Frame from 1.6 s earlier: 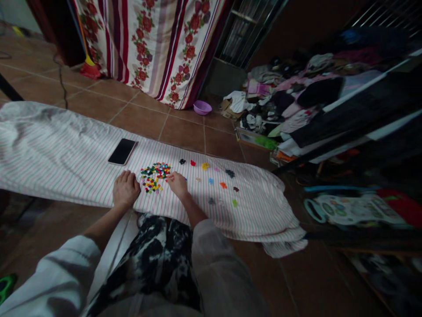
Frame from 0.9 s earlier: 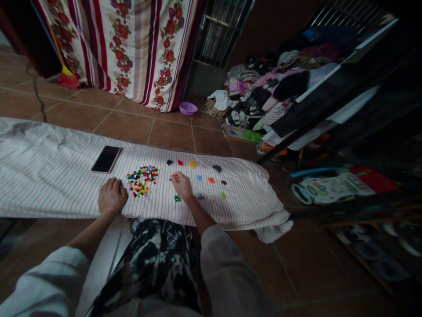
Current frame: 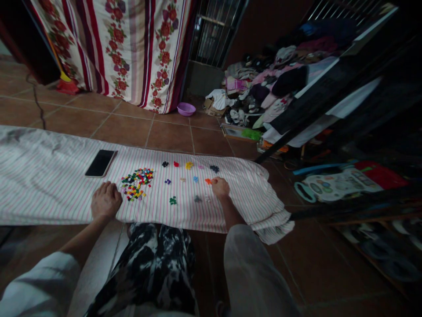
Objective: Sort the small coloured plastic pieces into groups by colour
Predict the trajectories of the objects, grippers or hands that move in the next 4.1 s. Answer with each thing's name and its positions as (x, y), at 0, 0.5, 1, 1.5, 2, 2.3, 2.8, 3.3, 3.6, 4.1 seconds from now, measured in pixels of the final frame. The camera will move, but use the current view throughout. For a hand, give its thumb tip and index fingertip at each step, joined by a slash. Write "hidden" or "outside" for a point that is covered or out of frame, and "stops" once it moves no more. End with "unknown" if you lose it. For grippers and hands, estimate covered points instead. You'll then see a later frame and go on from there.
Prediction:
pile of mixed coloured plastic pieces: (136, 183) (136, 183) (141, 180) (147, 176) (144, 182) (141, 182) (144, 182) (147, 183) (144, 182) (145, 178)
left hand: (117, 191)/(116, 185) (120, 192)/(119, 185) (141, 196)/(135, 179) (154, 179)/(153, 168) (144, 190)/(149, 182) (140, 199)/(138, 182) (140, 177)/(139, 166) (150, 182)/(153, 173) (146, 199)/(146, 182) (144, 190)/(145, 176)
right hand: (215, 181)/(212, 182) (205, 178)/(202, 174) (153, 194)/(152, 183) (156, 194)/(154, 182) (155, 193)/(152, 182) (152, 193)/(149, 183) (155, 192)/(151, 183) (156, 192)/(153, 183) (154, 192)/(152, 183) (152, 183)/(146, 176)

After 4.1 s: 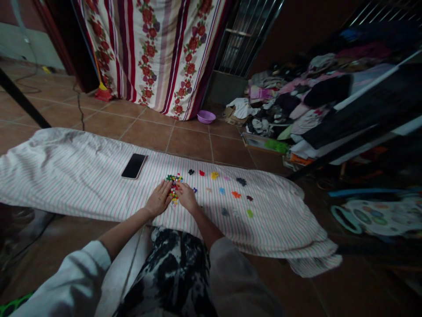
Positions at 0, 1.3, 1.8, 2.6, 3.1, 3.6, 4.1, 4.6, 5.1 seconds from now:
right hand: (178, 191)/(173, 183) (184, 197)/(177, 185) (182, 201)/(177, 188) (182, 193)/(177, 191) (182, 191)/(177, 190) (180, 192)/(178, 192) (179, 194)/(175, 194) stops

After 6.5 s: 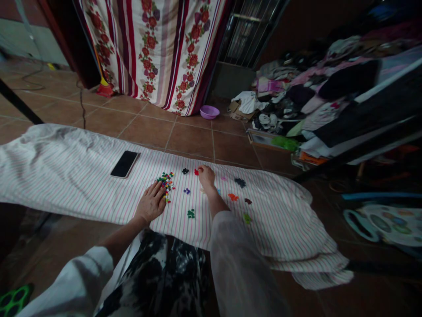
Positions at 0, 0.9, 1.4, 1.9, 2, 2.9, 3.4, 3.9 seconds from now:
right hand: (201, 170)/(197, 169) (193, 171)/(189, 168) (184, 173)/(182, 169) (187, 172)/(184, 169) (189, 173)/(185, 170) (181, 201)/(175, 197) (167, 202)/(167, 201) (170, 203)/(169, 197)

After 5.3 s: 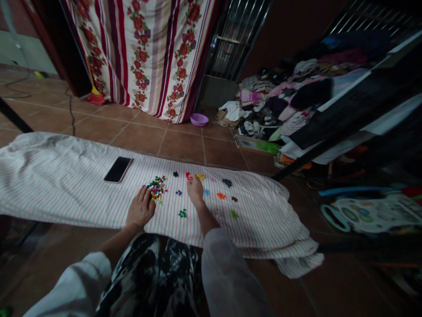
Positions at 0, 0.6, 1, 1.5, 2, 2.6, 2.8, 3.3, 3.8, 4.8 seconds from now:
small red plastic piece: hidden hidden hidden hidden hidden (163, 175) (164, 175) (166, 175) (186, 172) (190, 173)
right hand: (190, 181)/(187, 177) (190, 178)/(188, 179) (188, 178)/(187, 179) (171, 179)/(168, 178) (148, 187)/(144, 189) (165, 177)/(162, 175) (165, 178)/(162, 176) (166, 176)/(163, 176) (186, 171)/(183, 169) (193, 172)/(189, 169)

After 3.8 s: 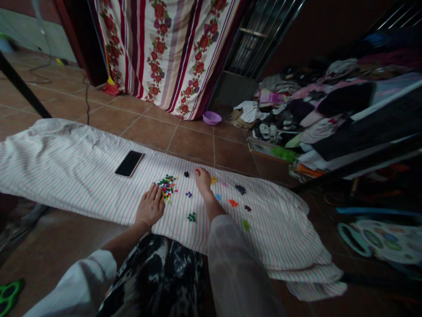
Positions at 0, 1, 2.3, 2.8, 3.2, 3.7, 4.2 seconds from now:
small red plastic piece: hidden hidden (175, 190) (175, 186) (176, 186) (188, 183) (202, 178)
right hand: (198, 172)/(194, 170) (205, 174)/(200, 170) (182, 190)/(177, 188) (177, 190)/(174, 186) (177, 189)/(175, 186) (187, 185)/(185, 183) (203, 180)/(202, 179)

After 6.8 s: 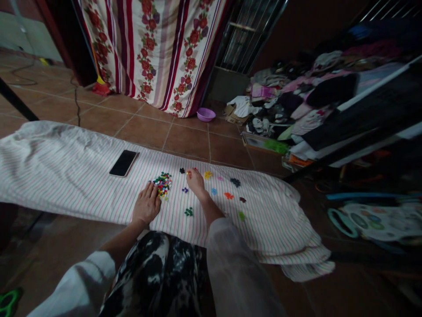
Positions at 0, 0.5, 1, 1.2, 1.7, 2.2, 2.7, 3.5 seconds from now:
small yellow plastic piece: (187, 173) (211, 176) (210, 176) (211, 176) hidden hidden hidden hidden
small dark blue plastic piece: hidden hidden hidden hidden hidden (172, 173) (171, 175) (185, 193)
right hand: (189, 174)/(186, 172) (214, 178)/(211, 176) (213, 179)/(209, 176) (214, 178)/(210, 175) (192, 175)/(187, 173) (174, 176)/(171, 174) (174, 175)/(171, 175) (189, 197)/(184, 195)

